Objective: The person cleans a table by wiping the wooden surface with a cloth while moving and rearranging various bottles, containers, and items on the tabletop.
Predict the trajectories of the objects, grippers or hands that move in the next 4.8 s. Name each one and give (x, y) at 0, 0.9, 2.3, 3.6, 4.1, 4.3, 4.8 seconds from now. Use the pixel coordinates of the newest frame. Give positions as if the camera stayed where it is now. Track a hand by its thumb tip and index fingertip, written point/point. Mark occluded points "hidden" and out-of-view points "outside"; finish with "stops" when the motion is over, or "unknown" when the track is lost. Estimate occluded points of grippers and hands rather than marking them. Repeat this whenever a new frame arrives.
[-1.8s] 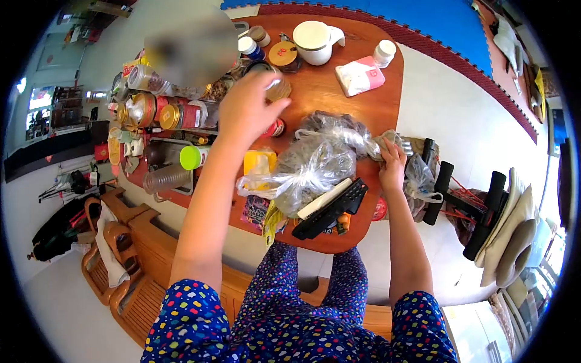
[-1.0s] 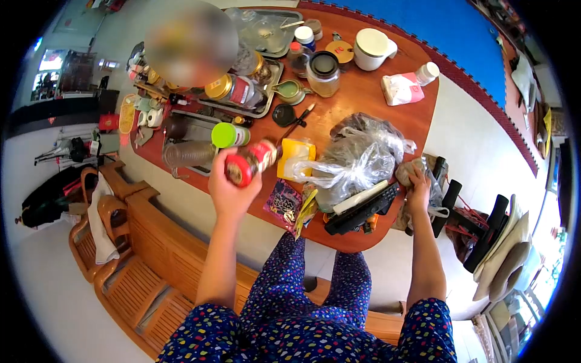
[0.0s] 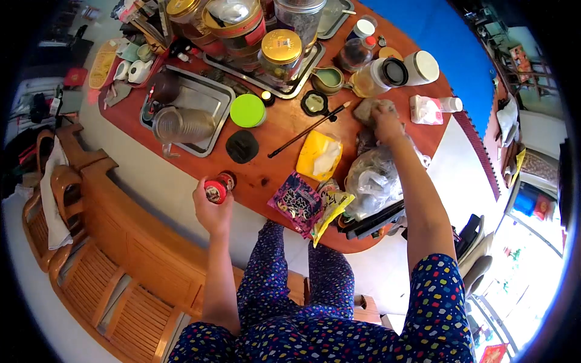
grey-beige wiping cloth: (370, 112) (358, 125) (341, 305) (119, 105) (124, 117) (132, 130) (178, 164)
red-lidded jar: (219, 187) (219, 180) (368, 121) (358, 119) stops
left hand: (227, 192)/(206, 177) (227, 181)/(203, 171) (357, 127)/(365, 99) (130, 120)/(125, 102) (131, 136)/(133, 119) (139, 148)/(136, 128) (175, 178)/(184, 165)
right hand: (379, 125)/(373, 107) (366, 132)/(352, 128) (351, 321)/(359, 300) (193, 195)/(199, 172) (192, 202)/(197, 173) (191, 201)/(196, 173) (209, 210)/(209, 191)

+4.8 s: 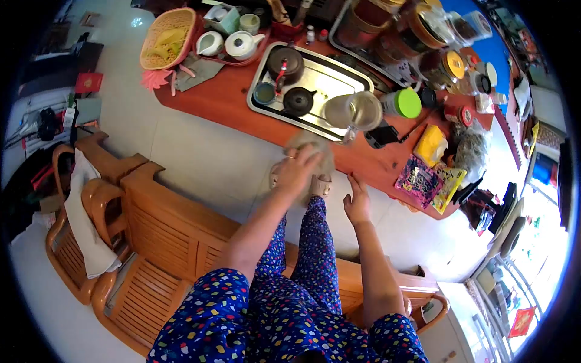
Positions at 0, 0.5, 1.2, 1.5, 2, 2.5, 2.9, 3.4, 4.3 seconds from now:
grey-beige wiping cloth: (309, 152) (364, 172) (264, 134) (214, 116) (155, 189) (163, 233) (146, 171) (139, 168) (150, 169)
orange plastic basket: (168, 39) (168, 39) (168, 39) (168, 39) (168, 39) (163, 38) (158, 47) (129, 111) (386, 201)
pink leaf-shaped dish: (155, 78) (155, 78) (155, 78) (155, 78) (155, 78) (148, 75) (149, 88) (138, 169) (339, 202)
left hand: (306, 169)/(319, 154) (365, 190)/(376, 178) (260, 153)/(272, 135) (212, 137)/(220, 118) (156, 195)/(152, 179) (163, 228)/(162, 222) (142, 177)/(141, 167) (138, 168)/(142, 163) (145, 169)/(148, 159)
right hand: (348, 197)/(346, 178) (349, 228)/(350, 214) (355, 246)/(355, 237) (306, 214)/(306, 208) (170, 75)/(177, 75) (167, 63)/(178, 67) (173, 71)/(176, 78) (167, 145)/(171, 150) (354, 220)/(351, 214)

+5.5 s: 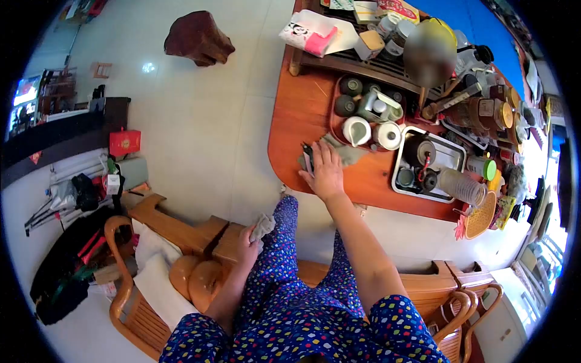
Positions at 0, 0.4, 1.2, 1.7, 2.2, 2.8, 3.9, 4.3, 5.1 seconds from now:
grey-beige wiping cloth: (262, 229) (283, 124) (294, 133) (377, 174) (297, 119) (205, 138) (209, 58) (248, 32) (300, 42)
pink-handled pliers: (309, 158) (338, 178) (395, 225) (395, 218) (360, 173) (360, 178) stops
small grey-green rag: (338, 152) (363, 177) (380, 220) (385, 211) (371, 185) (368, 191) stops
panda-print tissue pack: (308, 34) (308, 34) (308, 34) (308, 34) (308, 34) (308, 34) (308, 34) (306, 44) (304, 121)
white tissue sheet: (341, 35) (341, 35) (341, 35) (341, 35) (341, 35) (341, 35) (341, 35) (341, 35) (334, 55)
left hand: (257, 237)/(254, 225) (268, 145)/(276, 122) (303, 159)/(303, 137) (366, 195)/(383, 183) (283, 138)/(299, 122) (196, 147)/(201, 137) (204, 56)/(207, 57) (248, 21)/(249, 22) (307, 42)/(332, 42)
right hand: (307, 168)/(315, 145) (337, 188)/(343, 170) (387, 227)/(399, 212) (389, 218)/(402, 205) (352, 181)/(369, 166) (295, 127)/(304, 110) (302, 49)/(332, 50) (303, 50)/(326, 55) (300, 119)/(308, 143)

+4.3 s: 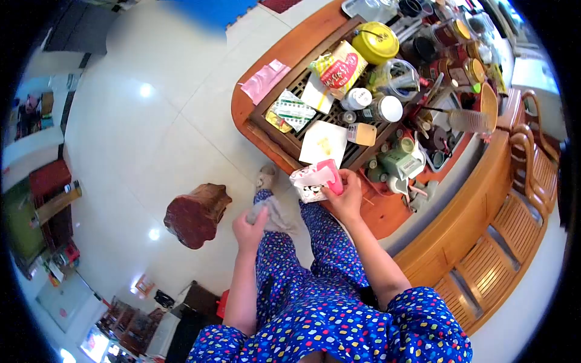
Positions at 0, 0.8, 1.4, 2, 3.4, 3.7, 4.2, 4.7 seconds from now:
grey-beige wiping cloth: (271, 216) (324, 196) (353, 247) (321, 144) (249, 128) (287, 76) (295, 140) (236, 96)
panda-print tissue pack: (317, 181) (364, 212) (376, 211) (367, 208) stops
white tissue sheet: (324, 143) (340, 164) (369, 225) (385, 214) stops
green and white sachets: (291, 112) (291, 112) (291, 112) (291, 112) (328, 132) (345, 153) (353, 153) (347, 152)
wooden back scratcher: (267, 147) (267, 147) (267, 147) (267, 147) (267, 147) (267, 147) (267, 147) (280, 157)
left hand: (260, 212)/(255, 205) (326, 189)/(336, 165) (351, 244)/(368, 225) (330, 167)/(334, 143) (237, 151)/(245, 133) (287, 93)/(298, 74) (291, 167)/(307, 154) (236, 114)/(238, 97)
right hand: (324, 190)/(339, 174) (363, 217)/(376, 219) (368, 226)/(369, 220) (363, 221)/(376, 210) (290, 137)/(290, 117) (313, 152)/(313, 134) (321, 147)/(326, 129) (299, 187)/(304, 172)

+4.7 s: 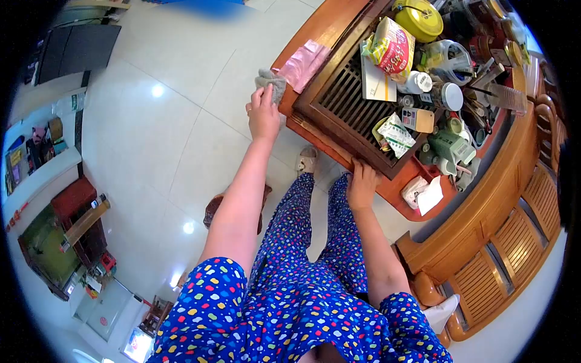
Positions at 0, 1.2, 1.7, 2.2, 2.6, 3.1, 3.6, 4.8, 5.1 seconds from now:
grey-beige wiping cloth: (270, 85) (368, 185) (228, 153) (183, 229) (174, 183) outside outside outside (386, 7)
wooden back scratcher: (327, 145) (383, 188) (336, 153) (344, 149) (340, 142) hidden hidden hidden hidden
flat pink packet: (303, 65) (303, 65) (303, 65) (303, 65) (303, 65) (316, 54) (303, 72) (334, 124) (340, 130)
left hand: (273, 105)/(273, 85) (368, 202)/(378, 190) (226, 163)/(225, 146) (182, 228)/(181, 216) (174, 183)/(173, 166) (313, 1)/outside (343, 5)/outside (321, 9)/(343, 3) (368, 21)/(388, 12)
right hand: (349, 176)/(354, 160) (392, 221)/(399, 216) (361, 181)/(358, 173) (358, 178)/(369, 166) (295, 139)/(297, 114) (298, 57)/(321, 36) (301, 82)/(323, 70) (331, 134)/(352, 125) (334, 137)/(356, 136)

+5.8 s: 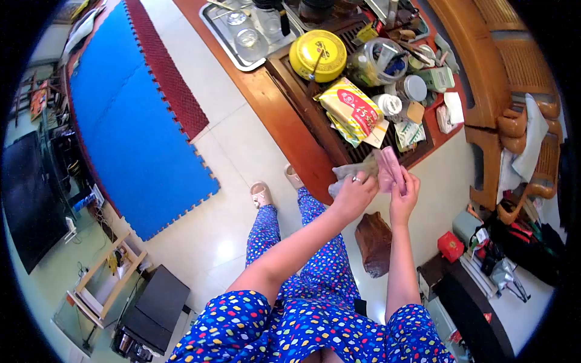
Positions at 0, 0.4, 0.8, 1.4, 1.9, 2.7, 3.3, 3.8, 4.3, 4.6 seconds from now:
grey-beige wiping cloth: (354, 176) (299, 146) (255, 114) (214, 70) (189, 30) outside stops
flat pink packet: (389, 169) (373, 166) (379, 169) stops
white spoon: (222, 6) (222, 6) (222, 6) (222, 6) (222, 6) (222, 6) (243, 16) (236, 8) outside outside
left hand: (365, 196)/(373, 186) (294, 175)/(306, 156) (253, 129)/(265, 112) (210, 83)/(228, 72) (181, 42)/(198, 31) outside (225, 18)/(226, 17) (214, 15)/(215, 14) outside outside
right hand: (396, 183)/(403, 168) (388, 175)/(392, 159) (301, 174)/(300, 152) (279, 146)/(291, 115) (283, 140)/(292, 117) (225, 94)/(231, 81) (199, 39)/(208, 33) (211, 30)/(221, 23) (209, 34)/(219, 28) (202, 30)/(211, 25)

